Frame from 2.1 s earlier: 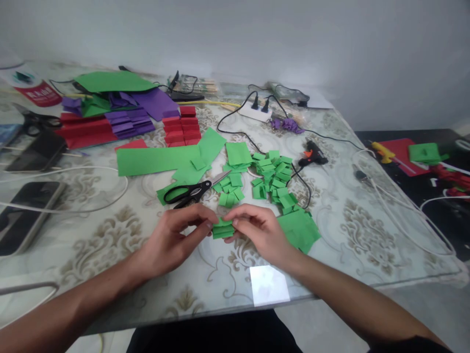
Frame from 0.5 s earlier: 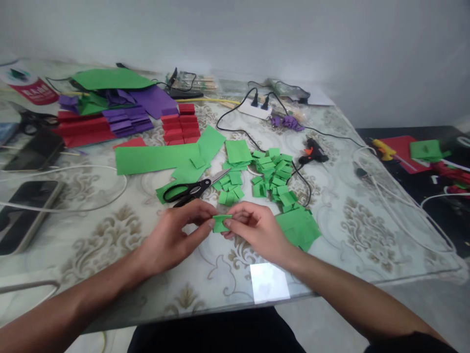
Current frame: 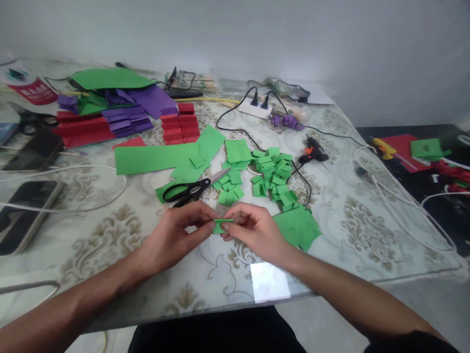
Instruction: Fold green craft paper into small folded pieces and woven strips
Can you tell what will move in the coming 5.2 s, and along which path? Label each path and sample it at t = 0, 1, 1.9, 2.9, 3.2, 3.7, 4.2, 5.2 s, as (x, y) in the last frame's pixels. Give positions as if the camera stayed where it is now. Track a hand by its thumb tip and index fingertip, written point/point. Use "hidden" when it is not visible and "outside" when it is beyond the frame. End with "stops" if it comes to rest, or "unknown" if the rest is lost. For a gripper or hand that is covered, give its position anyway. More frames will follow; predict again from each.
right hand: (217, 227)/(224, 222) (227, 221)/(223, 212) (221, 229)/(220, 214) (220, 224)/(219, 219) (222, 222)/(222, 214) (223, 221)/(223, 217) (219, 224)/(222, 223) (224, 217)/(226, 219)

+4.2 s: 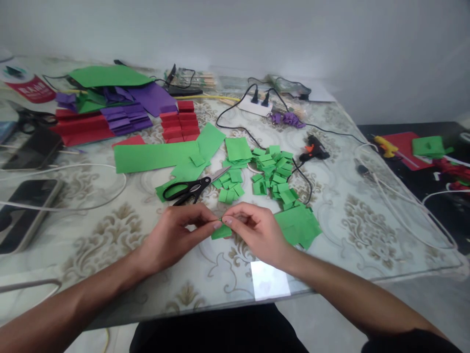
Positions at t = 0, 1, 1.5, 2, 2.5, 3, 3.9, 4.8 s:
small folded green paper piece: (222, 230) (223, 224) (225, 223) (222, 228) (222, 226) (222, 226) (228, 222) (224, 228)
left hand: (220, 222)/(218, 229) (213, 218)/(211, 222) (216, 223)/(218, 224) (218, 222)/(219, 224) (214, 221)/(215, 224) (217, 219)/(215, 227) (214, 218)/(211, 223) (216, 222)/(219, 223)
right hand: (219, 222)/(222, 221) (224, 215)/(226, 217) (225, 210)/(224, 213) (219, 223)/(223, 220) (221, 221)/(225, 219) (222, 220)/(225, 220) (227, 213)/(227, 216) (221, 218)/(223, 215)

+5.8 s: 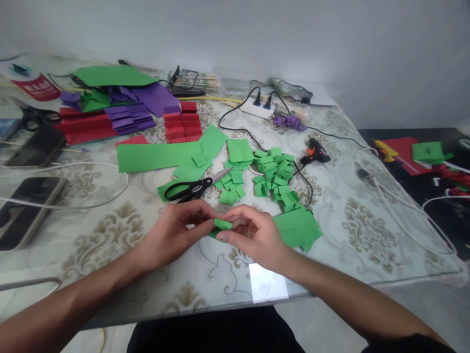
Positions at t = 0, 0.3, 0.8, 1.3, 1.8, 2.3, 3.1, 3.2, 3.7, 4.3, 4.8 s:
small folded green paper piece: (221, 227) (220, 228) (221, 225) (221, 226) (221, 226) (221, 226) (220, 228) (220, 227) (222, 223) (222, 220) (225, 214)
right hand: (216, 235)/(221, 221) (224, 221)/(223, 222) (223, 222)/(226, 222) (222, 224)/(225, 223) (223, 223)/(226, 222) (223, 222)/(225, 222) (228, 221)/(227, 217) (228, 222)/(225, 221) (228, 217)/(227, 209) (229, 217)/(227, 217) (225, 215)/(227, 206)

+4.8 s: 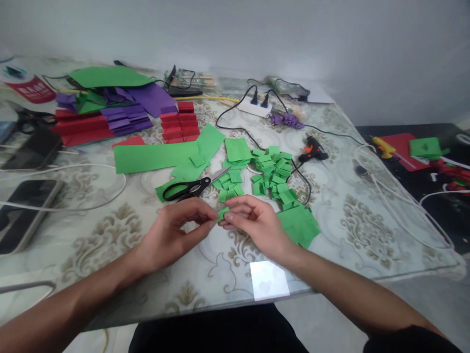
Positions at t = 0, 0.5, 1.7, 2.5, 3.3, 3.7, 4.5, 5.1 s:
small folded green paper piece: (223, 214) (219, 217) (222, 214) (219, 219) (219, 225) (218, 226) (221, 218) (222, 223)
right hand: (223, 215)/(225, 206) (222, 217)/(224, 210) (222, 220)/(225, 209) (219, 222)/(221, 222) (219, 225)/(219, 223) (218, 229)/(222, 223) (219, 226)/(225, 210) (218, 230)/(222, 215)

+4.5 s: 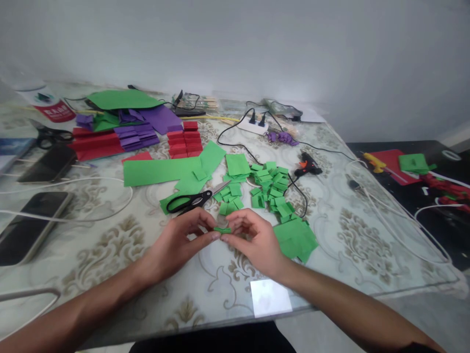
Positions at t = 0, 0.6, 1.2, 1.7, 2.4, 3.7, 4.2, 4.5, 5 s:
small folded green paper piece: (222, 230) (223, 235) (220, 229) (220, 230) (220, 239) (220, 245) (219, 251) (218, 252) (216, 262)
left hand: (218, 231)/(214, 229) (218, 236)/(219, 237) (214, 234)/(210, 240) (214, 233)/(208, 241) (219, 238)/(213, 255) (215, 242)/(206, 256) (214, 254)/(206, 260) (210, 250)/(200, 256) (218, 252)/(204, 270)
right hand: (220, 238)/(226, 222) (219, 242)/(223, 227) (223, 233)/(228, 222) (221, 233)/(227, 225) (219, 235)/(230, 252) (227, 250)/(232, 259) (225, 258)/(233, 267) (226, 256)/(236, 267) (225, 265)/(237, 273)

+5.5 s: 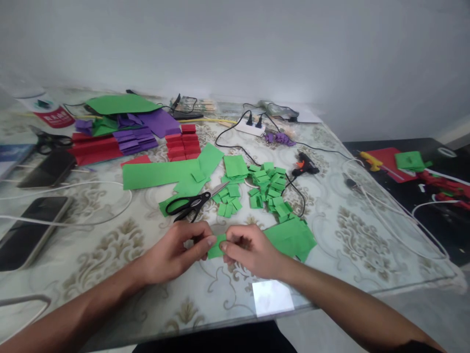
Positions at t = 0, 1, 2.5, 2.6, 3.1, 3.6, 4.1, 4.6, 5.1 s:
small folded green paper piece: (217, 246) (255, 182) hidden hidden hidden hidden hidden hidden hidden
long green paper strip: (198, 172) (198, 172) (198, 172) (198, 172) (202, 171) (217, 171) (246, 207) (224, 233) (222, 236)
left hand: (215, 239)/(207, 254) (218, 236)/(210, 251) (198, 208)/(196, 192) (199, 210)/(197, 192) (199, 211)/(193, 194) (191, 203)/(195, 192) (202, 233)/(202, 236) (217, 232)/(212, 235) (214, 229)/(209, 235)
right hand: (219, 249)/(232, 256) (262, 182)/(264, 181) (234, 225)/(232, 225) (239, 282)/(233, 279) outside (230, 292)/(208, 283) (239, 207)/(238, 202) (218, 236)/(217, 230) (218, 234)/(217, 231)

